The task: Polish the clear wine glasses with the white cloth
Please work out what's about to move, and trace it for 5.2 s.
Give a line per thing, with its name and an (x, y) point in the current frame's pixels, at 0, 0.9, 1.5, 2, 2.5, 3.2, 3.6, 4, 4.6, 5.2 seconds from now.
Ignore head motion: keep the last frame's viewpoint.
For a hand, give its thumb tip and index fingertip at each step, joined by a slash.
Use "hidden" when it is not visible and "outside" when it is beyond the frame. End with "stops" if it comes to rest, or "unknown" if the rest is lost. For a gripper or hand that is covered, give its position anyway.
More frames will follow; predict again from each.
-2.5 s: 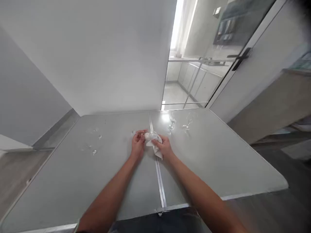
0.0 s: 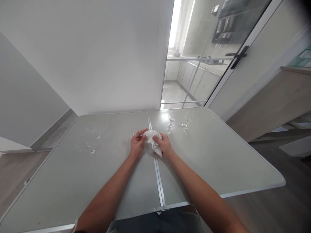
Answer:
white cloth: (154, 141) (155, 140) (167, 135) (157, 132) (154, 131) (158, 138) (162, 137) (160, 138) (159, 142) (160, 138)
clear wine glass: (146, 135) (146, 135) (158, 135) (155, 136) (154, 133) (158, 135) stops
left hand: (146, 136)/(146, 130) (144, 135)/(145, 133) (150, 140)/(157, 142) (152, 140)/(153, 145) (150, 137)/(150, 144) (154, 141)/(151, 146) (155, 143)/(152, 151) (152, 144)/(149, 149) (154, 142)/(153, 149) (155, 143)/(153, 147)
right hand: (153, 136)/(151, 136) (152, 138)/(151, 136) (165, 131)/(165, 136) (164, 129)/(156, 129) (157, 133)/(156, 128) (156, 135)/(160, 126) (167, 132)/(163, 126) (159, 139)/(160, 128) (154, 142)/(156, 134) (155, 135)/(159, 129)

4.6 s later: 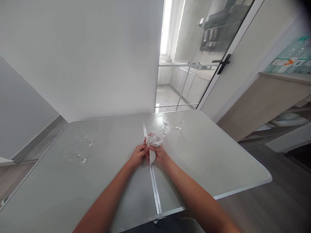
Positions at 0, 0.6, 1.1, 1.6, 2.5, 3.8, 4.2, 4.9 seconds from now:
white cloth: (153, 146) (154, 142) (149, 144) (148, 153) (147, 147) (145, 148) (146, 146) (150, 149)
clear wine glass: (153, 142) (153, 140) (149, 141) (141, 143) (138, 141) (132, 143) stops
left hand: (149, 147)/(148, 154) (150, 148)/(148, 152) (146, 146)/(148, 142) (137, 142)/(143, 136) (136, 141)/(136, 135) (141, 143)/(135, 141) (141, 140)/(134, 140) (141, 140)/(134, 139)
right hand: (149, 147)/(150, 139) (150, 140)/(153, 133) (145, 142)/(145, 139) (141, 148)/(142, 154) (147, 146)/(146, 145) (147, 138)/(146, 139) (148, 138)/(147, 141) (152, 139)/(153, 144)

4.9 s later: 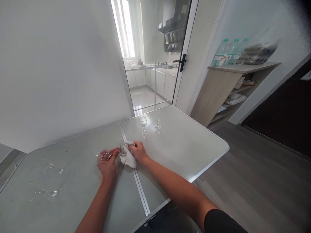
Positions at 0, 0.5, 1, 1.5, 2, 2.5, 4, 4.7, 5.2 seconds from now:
white cloth: (128, 156) (123, 154) (132, 151) (157, 152) (153, 154) (154, 155) (100, 170) (120, 152) (115, 153)
clear wine glass: (108, 155) (111, 154) (127, 150) (150, 136) (147, 136) (146, 136) (149, 141) stops
clear wine glass: (43, 191) (43, 191) (43, 191) (43, 191) (43, 191) (43, 191) hidden (114, 151) (115, 152)
left hand: (118, 149)/(110, 151) (118, 150)/(112, 150) (128, 155)/(127, 147) (118, 152)/(123, 148) (115, 151)/(122, 149) (113, 151)/(121, 151) unknown
right hand: (129, 146)/(131, 150) (121, 156)/(118, 148) (133, 151)/(131, 149) (151, 140)/(153, 142) (146, 143)/(148, 144) (146, 146)/(148, 145) (97, 154)/(100, 154) (123, 150)/(125, 145) (117, 161)/(112, 153)

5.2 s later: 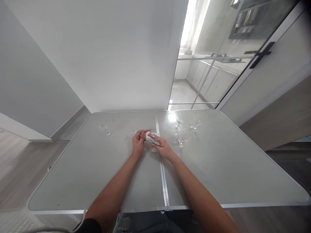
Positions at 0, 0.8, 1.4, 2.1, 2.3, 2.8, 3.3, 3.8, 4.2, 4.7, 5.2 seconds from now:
white cloth: (151, 138) (155, 144) (152, 147) (153, 145) (155, 144) (153, 143) (149, 137) (156, 142) (158, 141) (151, 141) (157, 142)
right hand: (152, 145)/(148, 136) (155, 143)/(160, 142) (152, 145)/(156, 141) (153, 145)/(155, 131) (156, 143)/(156, 131) (153, 145)/(155, 131) (157, 146)/(151, 133) (156, 141)/(157, 130) (160, 140)/(157, 131) (153, 147)/(152, 131) (158, 142)/(155, 131)

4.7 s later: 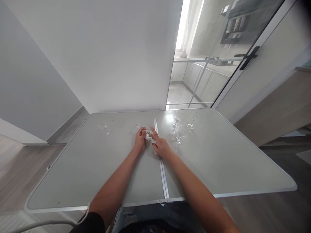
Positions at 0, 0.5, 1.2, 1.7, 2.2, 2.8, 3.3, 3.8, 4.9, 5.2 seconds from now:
white cloth: (150, 137) (156, 138) (155, 137) (155, 138) (149, 136) (156, 136) (163, 131) (165, 129) (150, 139) (158, 133)
clear wine glass: (147, 134) (148, 131) (149, 131) (148, 132) (145, 132) (143, 129) (155, 133) (162, 135) (135, 125) (135, 124)
left hand: (145, 130)/(146, 130) (144, 131)/(146, 127) (147, 131)/(148, 125) (148, 133)/(151, 127) (147, 130)/(147, 131) (142, 129)/(143, 125) (152, 136)/(151, 129) (154, 140)/(157, 139) (142, 130)/(140, 129) (140, 128)/(140, 128)
right hand: (152, 144)/(150, 128) (156, 137)/(154, 128) (154, 138)/(157, 125) (155, 136)/(157, 126) (154, 142)/(148, 130) (160, 133)/(159, 130) (162, 131)/(165, 127) (169, 128)/(164, 128) (157, 132)/(155, 131) (169, 126)/(160, 124)

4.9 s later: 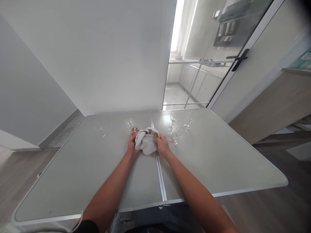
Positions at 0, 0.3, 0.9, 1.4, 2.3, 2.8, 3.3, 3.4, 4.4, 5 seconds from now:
white cloth: (147, 141) (155, 134) (155, 133) (153, 132) (149, 136) (154, 137) (149, 157) (148, 158) (147, 147) (146, 146)
clear wine glass: (131, 127) (131, 126) (153, 132) (155, 137) (157, 136) (162, 135) (152, 139) (152, 140) (141, 133) (142, 134)
left hand: (138, 132)/(137, 131) (136, 130)/(136, 130) (150, 140)/(150, 146) (155, 143)/(153, 150) (156, 144)/(154, 156) (144, 133)/(144, 131) (146, 139)/(154, 134) (146, 139)/(153, 133) (133, 129)/(140, 127) (133, 129)/(140, 127)
right hand: (154, 133)/(152, 132) (166, 127)/(157, 125) (164, 130)/(158, 128) (156, 136)/(158, 132) (150, 141)/(151, 140) (155, 135)/(157, 134) (144, 145)/(145, 140) (143, 145)/(144, 140) (154, 134)/(149, 140) (152, 141)/(149, 136)

